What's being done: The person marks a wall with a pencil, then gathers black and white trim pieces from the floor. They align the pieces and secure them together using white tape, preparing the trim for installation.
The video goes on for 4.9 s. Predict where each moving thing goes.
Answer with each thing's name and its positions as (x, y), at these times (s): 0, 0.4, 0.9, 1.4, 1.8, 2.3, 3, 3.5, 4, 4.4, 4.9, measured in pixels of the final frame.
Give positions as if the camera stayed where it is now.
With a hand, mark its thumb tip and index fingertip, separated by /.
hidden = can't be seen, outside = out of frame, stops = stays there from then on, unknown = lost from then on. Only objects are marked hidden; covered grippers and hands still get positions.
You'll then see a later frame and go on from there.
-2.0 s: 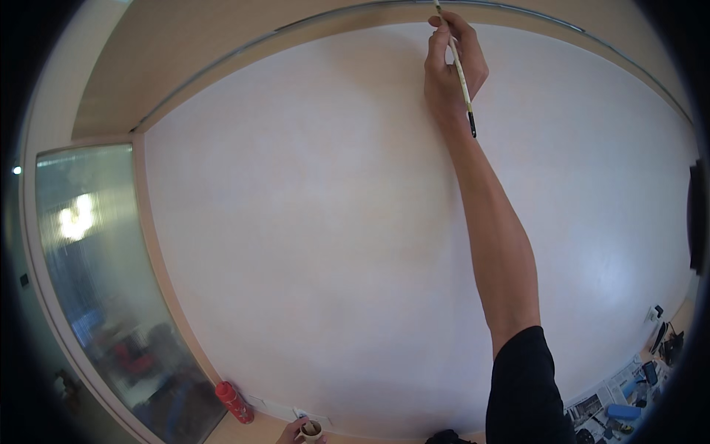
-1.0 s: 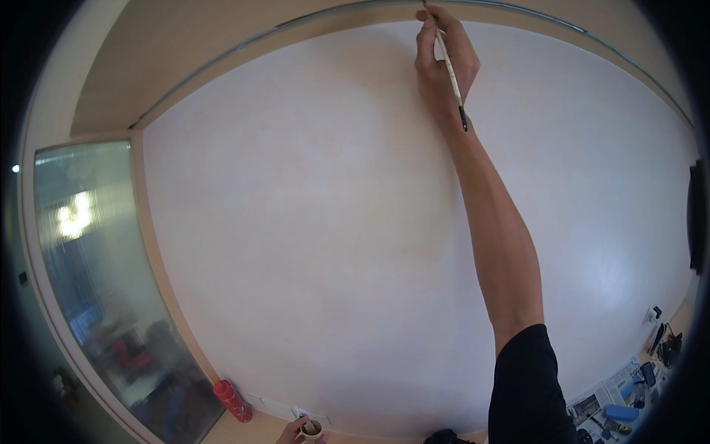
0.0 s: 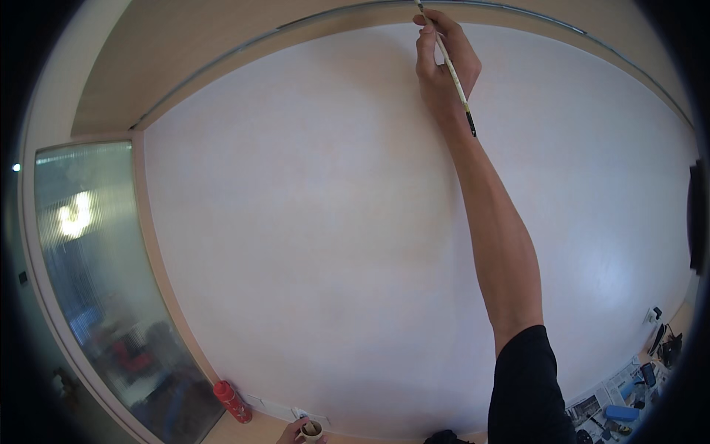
thin white paintbrush: (449, 64) (456, 66) (458, 63) (456, 64) (461, 64) (442, 62) (434, 64) (432, 59) (434, 59) (432, 60) (438, 62)
right hand: (425, 28)/(427, 14) (434, 25)/(434, 11) (436, 22)/(438, 9) (436, 21)/(438, 8) (441, 24)/(441, 12) (420, 23)/(420, 9) (409, 25)/(408, 11) (406, 20)/(405, 7) (406, 19)/(406, 4) (405, 18)/(405, 6) (414, 20)/(413, 6)

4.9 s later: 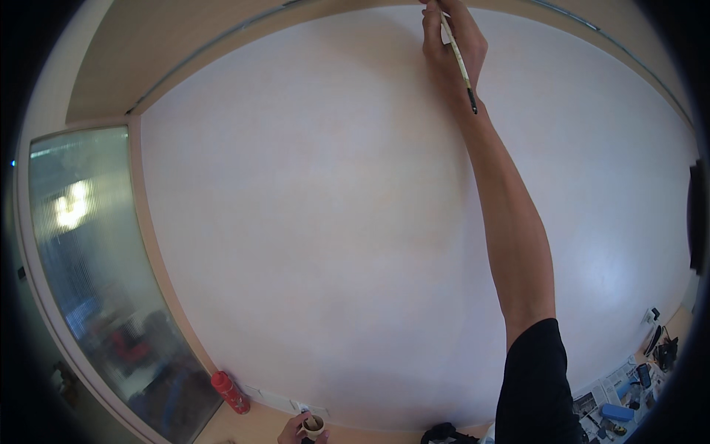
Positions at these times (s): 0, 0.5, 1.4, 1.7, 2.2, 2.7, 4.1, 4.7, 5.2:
thin white paintbrush: (455, 47) (469, 46) (459, 49) (473, 49) (435, 52) (421, 47) (424, 39) (406, 43) (416, 44)
right hand: (431, 4)/outside (450, 1)/outside (439, 5)/outside (453, 6)/outside (407, 12)/outside (389, 12)/outside (395, 0)/outside (375, 13)/outside (386, 10)/outside

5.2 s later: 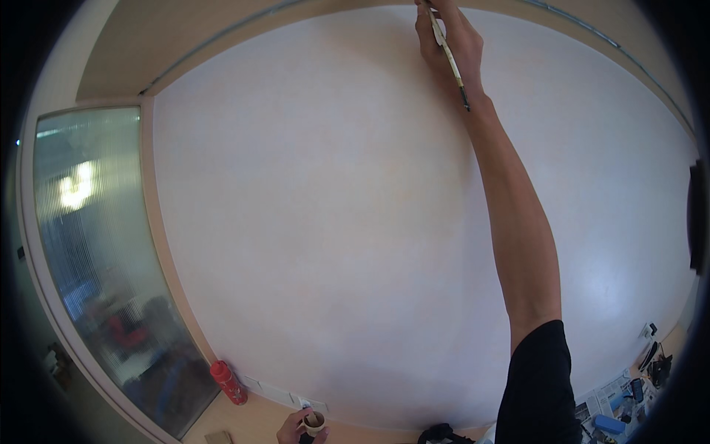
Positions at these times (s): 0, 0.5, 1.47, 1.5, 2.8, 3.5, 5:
thin white paintbrush: (446, 47) (479, 177) outside outside outside outside outside
small paint cup: (314, 422) (321, 431) outside outside outside outside hidden
left hand: (323, 432)/(310, 409) (330, 438)/(318, 415) outside outside outside outside unknown
right hand: (420, 10)/outside (456, 139)/(460, 125) outside outside outside outside unknown

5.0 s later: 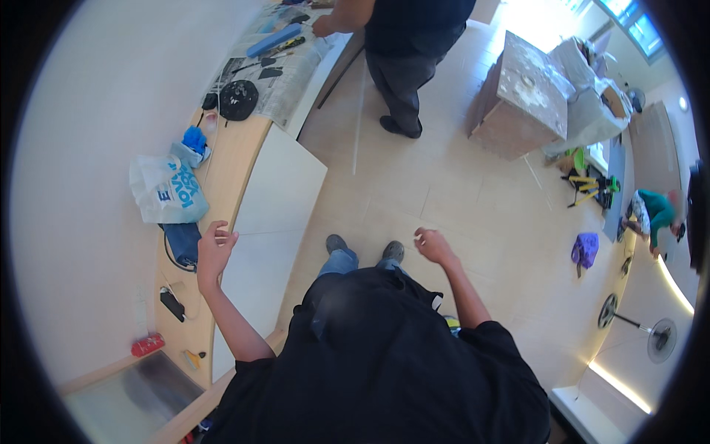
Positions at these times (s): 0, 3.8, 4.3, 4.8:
bundle of black trim strips: (339, 78) (298, 155) (306, 158) (327, 172)
right hand: (416, 241)/(416, 235) (301, 162)/(284, 162) (310, 161)/(298, 162) (330, 170)/(320, 171)

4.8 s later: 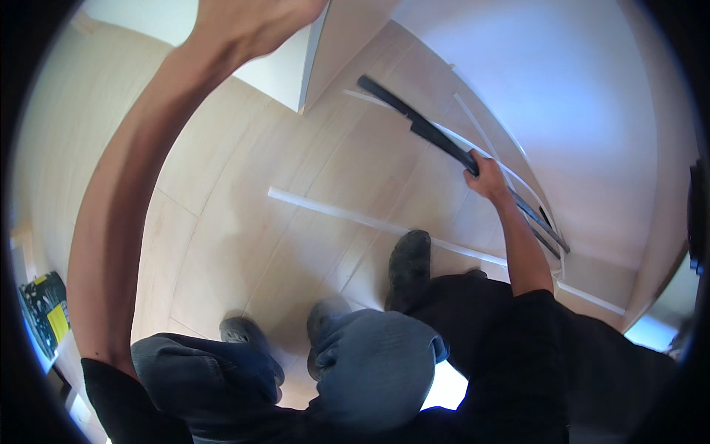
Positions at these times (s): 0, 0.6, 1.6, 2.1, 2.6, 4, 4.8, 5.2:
bundle of black trim strips: (475, 169) (424, 169) (451, 180) hidden hidden hidden hidden hidden
right hand: (467, 172)/(468, 154) (414, 182)/(412, 152) (459, 213)/(452, 160) (396, 204)/(417, 75) unknown

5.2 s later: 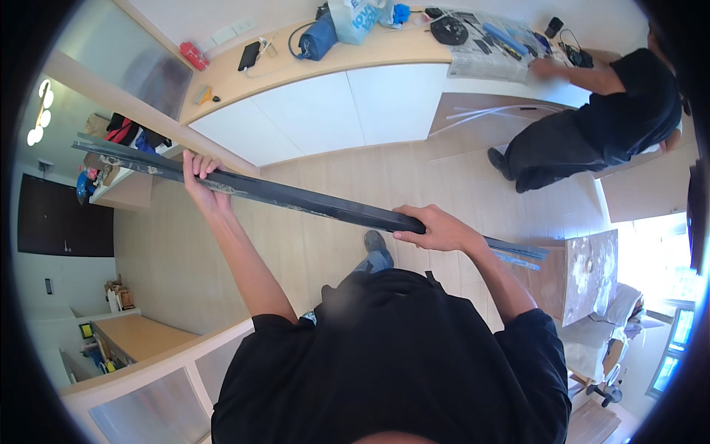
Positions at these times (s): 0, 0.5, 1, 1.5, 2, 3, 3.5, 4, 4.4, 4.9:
bundle of black trim strips: (288, 196) (414, 322) (237, 254) (209, 264) (236, 203) (256, 48) (270, 44) (267, 51) (244, 56) (244, 56)
single long black trim strip: hidden (384, 245) (357, 238) (352, 227) (489, 157) (594, 205) (595, 198) (580, 204) (537, 213) (409, 184)
left hand: (179, 158)/(189, 167) (181, 167)/(197, 176) (176, 189)/(199, 186) (180, 178)/(201, 163) (267, 118)/(280, 135) (303, 75)/(310, 85) (318, 82)/(316, 81) (316, 89)/(312, 84) (295, 90)/(275, 79) (350, 91)/(398, 106)
right hand: (395, 238)/(396, 223) (427, 262)/(445, 257) (417, 262)/(436, 262) (423, 274)/(436, 278) (476, 270)/(478, 286) (457, 273)/(447, 280) (448, 272)/(437, 280) (440, 274)/(428, 283) (424, 275)/(416, 281) (361, 260)/(358, 262)

